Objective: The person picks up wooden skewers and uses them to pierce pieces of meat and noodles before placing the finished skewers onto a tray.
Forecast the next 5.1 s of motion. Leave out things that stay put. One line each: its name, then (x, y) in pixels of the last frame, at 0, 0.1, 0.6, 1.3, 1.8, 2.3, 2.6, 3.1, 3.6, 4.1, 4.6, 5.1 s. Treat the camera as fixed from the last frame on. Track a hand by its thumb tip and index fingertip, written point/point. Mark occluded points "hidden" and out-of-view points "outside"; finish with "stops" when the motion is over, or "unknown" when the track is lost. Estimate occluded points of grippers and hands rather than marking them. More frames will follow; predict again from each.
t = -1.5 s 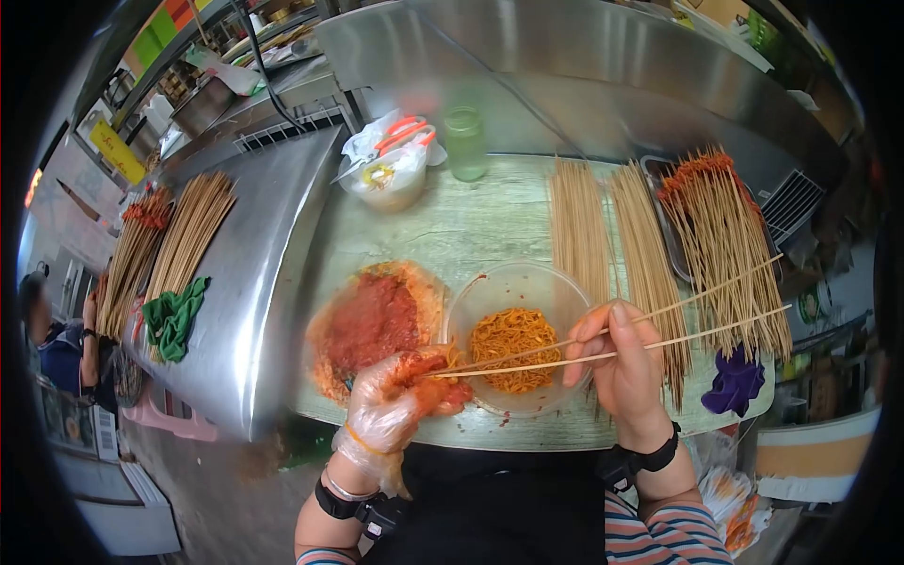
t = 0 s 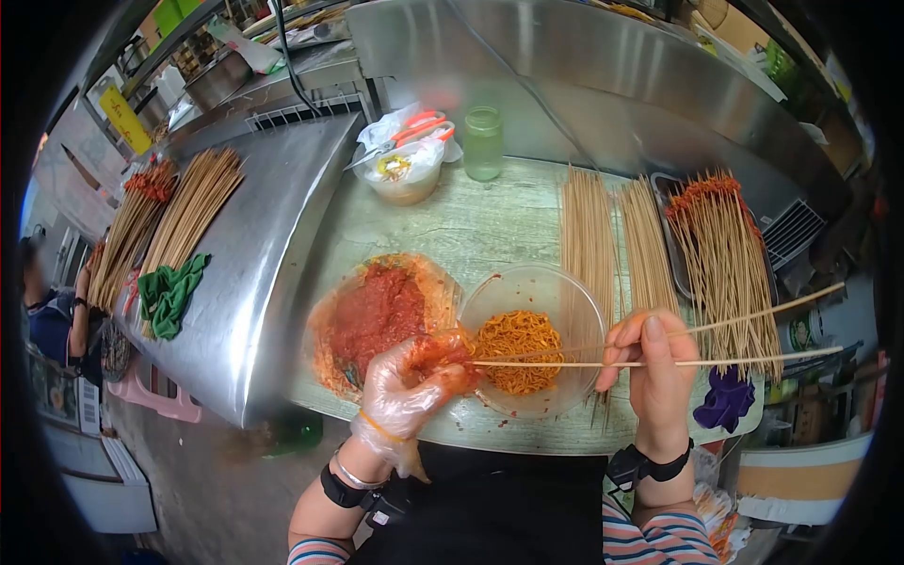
pair of wooden skewers: (650, 352) (655, 362) (634, 334) (603, 417) (577, 447) (544, 473) (570, 398) (719, 286) hidden hidden hidden hidden
pair of wooden skewers: hidden hidden hidden hidden hidden hidden hidden hidden hidden hidden (707, 295) (652, 362)
piece of marinated red meat: (452, 364) (450, 365) (444, 369) (420, 348) (405, 342) (424, 356) (427, 339) (691, 204) hidden hidden hidden hidden
left hand: (457, 371)/(460, 344) (456, 370)/(457, 349) (425, 349)/(448, 344) (399, 337)/(411, 313) (394, 339)/(396, 317) (399, 342)/(404, 324) (364, 320)/(358, 297) (367, 330)/(355, 302) (374, 327)/(358, 301) (375, 329)/(366, 306) (330, 322)/(327, 301) (330, 311)/(327, 306)
right hand: (657, 319)/(626, 339) (652, 329)/(619, 348) (641, 304)/(609, 324) (579, 408)/(556, 403) (509, 418)/(505, 407) (474, 424)/(471, 410) (555, 400)/(548, 383) (727, 281)/(720, 271) (635, 279)/(637, 277) (632, 283)/(628, 286) (728, 276)/(719, 270) (562, 359)/(555, 366)

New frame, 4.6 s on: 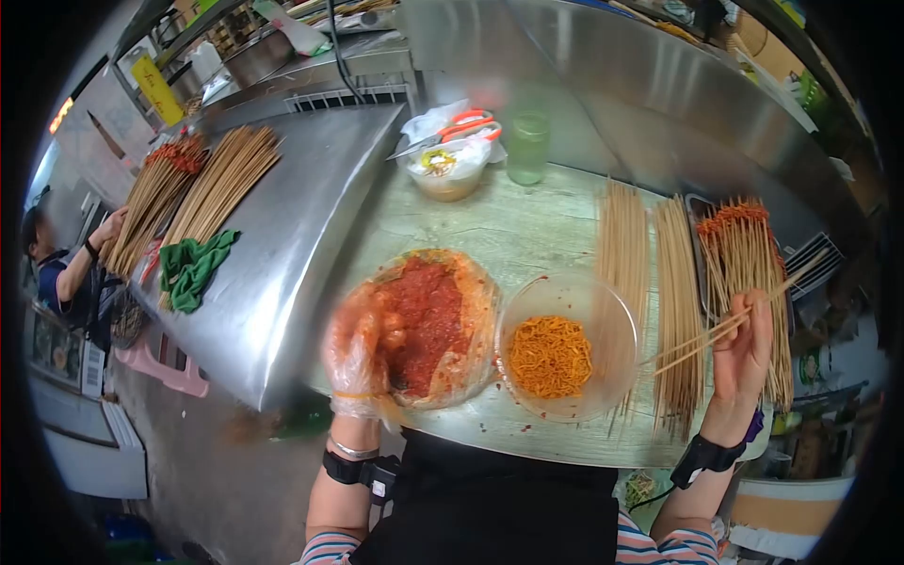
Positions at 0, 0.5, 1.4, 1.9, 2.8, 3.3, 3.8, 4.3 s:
pair of wooden skewers: (737, 319) (685, 378) (676, 364) (681, 360) (693, 379) (749, 361) (720, 343) (716, 333)
piece of marinated red meat: hidden hidden (358, 307) (376, 303) (406, 349) (410, 329) (436, 352) (468, 363)
pinch of orange noodles: hidden hidden hidden hidden hidden hidden (550, 334) (558, 305)
left hand: (369, 312)/(366, 290) (366, 300)/(363, 295) (356, 314)/(367, 291) (375, 316)/(380, 306) (397, 322)/(406, 322) (415, 332)/(411, 308) (423, 345)/(423, 326) (442, 344)/(457, 328)
right hand: (758, 303)/(750, 296) (602, 369)/(594, 375) (598, 359)/(587, 367) (598, 361)/(587, 369) (598, 367)/(589, 379) (663, 333)/(637, 345) (650, 317)/(625, 337) (728, 303)/(691, 316)

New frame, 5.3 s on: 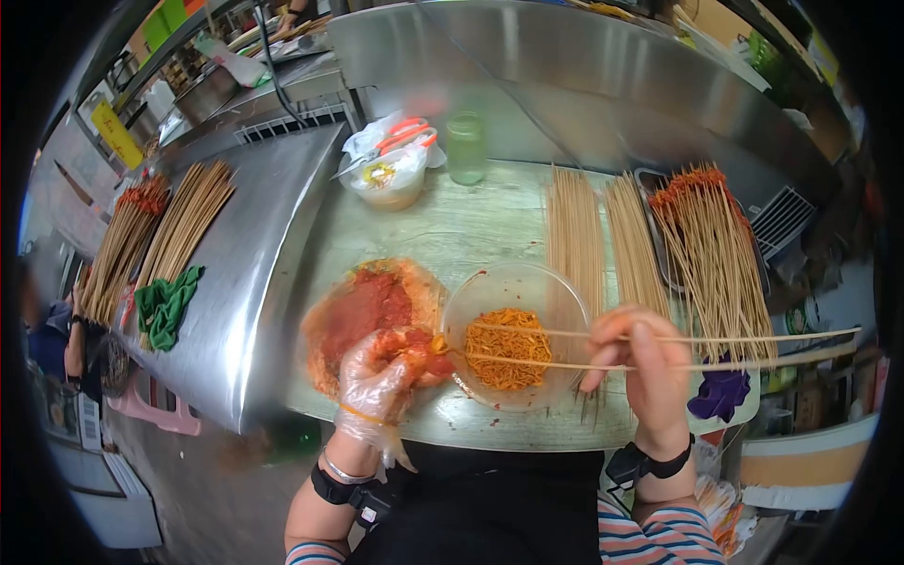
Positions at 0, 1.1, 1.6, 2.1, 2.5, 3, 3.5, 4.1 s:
pair of wooden skewers: (650, 353) (619, 342) (614, 321) (614, 319) (616, 324) (602, 323) (604, 346) (540, 445)
piece of marinated red meat: (428, 359) (443, 368) (445, 372) (438, 368) (433, 361) (429, 367) (407, 351) (391, 342)
pinch of orange noodles: (439, 343) (450, 364) (444, 360) (438, 356) (434, 353) (434, 352) (408, 329) (382, 313)
left hand: (416, 355)/(421, 339) (444, 374)/(446, 352) (446, 379)/(446, 368) (445, 379)/(446, 358) (435, 369)/(432, 345) (411, 357)/(429, 348) (382, 338)/(392, 321) (371, 336)/(374, 310)
right hand: (634, 330)/(596, 342) (619, 312)/(581, 334) (632, 285)/(598, 308) (621, 284)/(590, 311) (616, 289)/(584, 315) (600, 293)/(570, 314) (610, 313)/(570, 335) (493, 417)/(478, 404)

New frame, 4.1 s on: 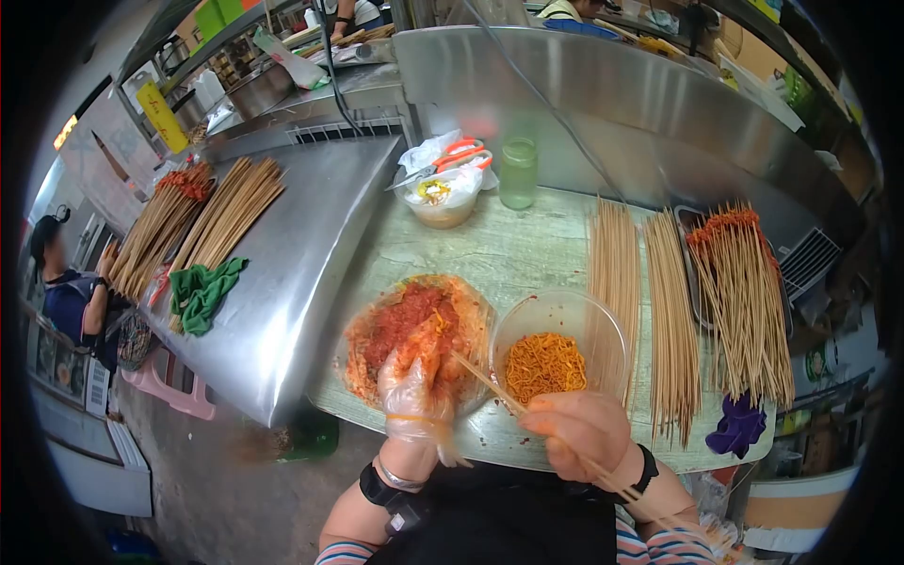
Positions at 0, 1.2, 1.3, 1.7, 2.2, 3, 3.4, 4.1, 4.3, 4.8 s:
pair of wooden skewers: hidden hidden hidden hidden hidden (649, 366) (671, 365) (688, 355) (696, 360) (705, 367)
left hand: (427, 347)/(431, 323) (392, 343)/(382, 322) (400, 341)/(390, 320) (400, 343)/(392, 324) (401, 344)/(387, 327) (342, 331)/(335, 314) (390, 350)/(387, 345) (420, 320)/(407, 315) (402, 328)/(395, 321) (399, 341)/(400, 334)
right hand: (540, 432)/(530, 418) (737, 291)/(726, 282) (739, 297)/(725, 288) (638, 295)/(648, 289) (647, 307)/(646, 314) (645, 373)/(641, 382) (665, 377)/(654, 388) (679, 371)/(667, 382) (685, 376)/(671, 386) (692, 388)/(678, 398)

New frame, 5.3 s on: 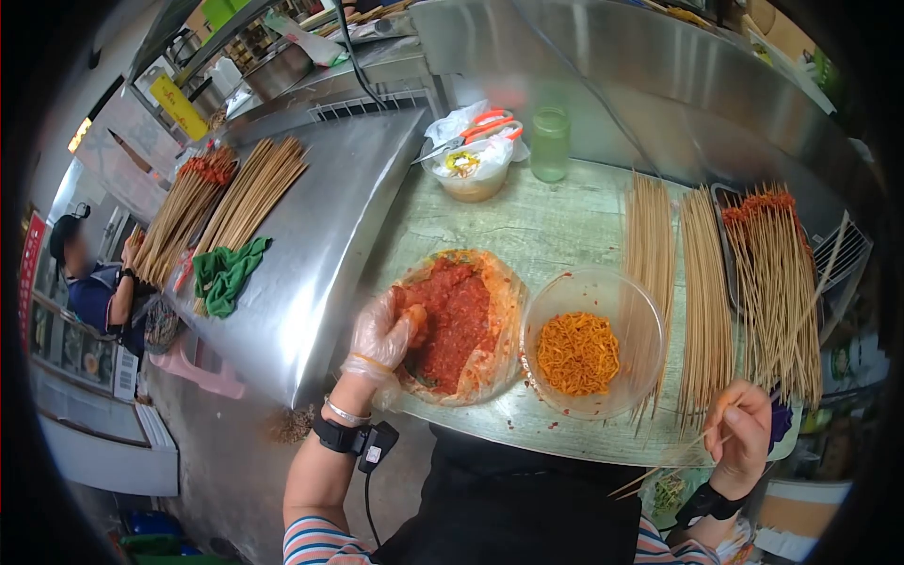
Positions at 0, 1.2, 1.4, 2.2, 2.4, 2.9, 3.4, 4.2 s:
pair of wooden skewers: (759, 379) (744, 332) (747, 326) (694, 344) (686, 338) (673, 310) (661, 311) (682, 377)
piece of marinated red meat: (414, 318) (465, 362) (468, 360) (492, 369) (482, 372) (475, 368) (486, 377) (491, 368)
pinch of orange noodles: hidden (577, 327) (585, 319) (498, 346) (493, 349) (510, 363) (495, 367) (496, 356)
left hand: (415, 311)/(414, 306) (462, 349)/(465, 336) (464, 344)/(469, 332) (455, 331)/(502, 333) (441, 334)/(488, 334) (447, 334)/(485, 340) (472, 361)/(498, 348) (480, 361)/(492, 338)
right hand: (734, 406)/(721, 414) (702, 303)/(670, 328) (741, 295)/(703, 316) (733, 308)/(682, 333) (726, 300)/(677, 329) (716, 256)/(681, 290) (693, 265)/(657, 299) (683, 353)/(631, 371)

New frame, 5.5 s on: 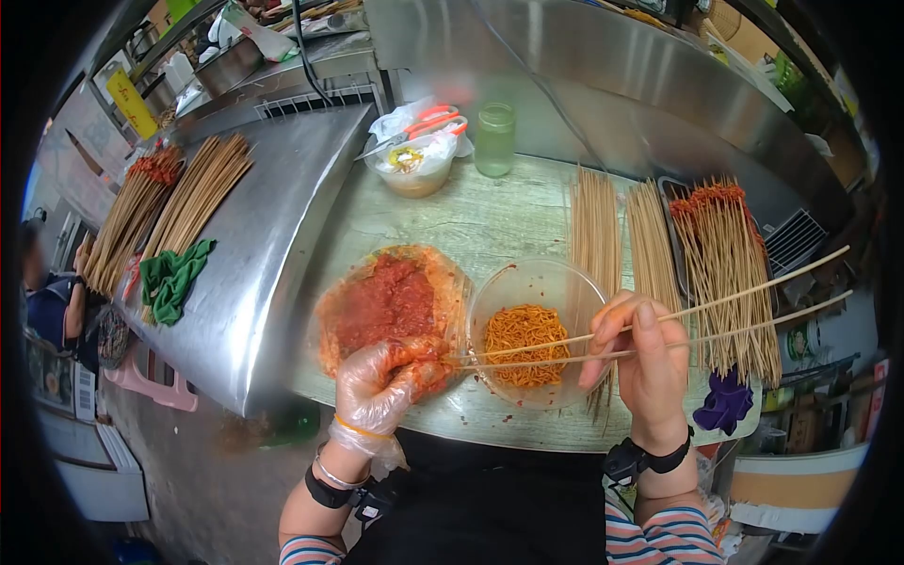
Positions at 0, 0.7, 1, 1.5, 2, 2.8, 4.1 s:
pair of wooden skewers: (653, 335) (612, 315) (618, 324) (607, 314) (638, 315) (620, 403) (591, 362)
piece of marinated red meat: (432, 367) (433, 362) (433, 361) (437, 362) (441, 356) (421, 339) (447, 306)
pinch of orange noodles: (451, 362) (440, 363) (442, 359) (446, 351) (450, 343) hidden hidden
left hand: (429, 370)/(432, 353) (423, 361)/(428, 341) (434, 368)/(434, 339) (437, 368)/(445, 347) (429, 354)/(441, 333) (386, 325)/(405, 306) (371, 307)/(361, 272)
right hand: (650, 303)/(606, 335) (632, 275)/(597, 309) (634, 290)/(595, 316) (629, 279)/(603, 304) (635, 283)/(602, 311) (614, 396)/(572, 386) (585, 366)/(568, 359)

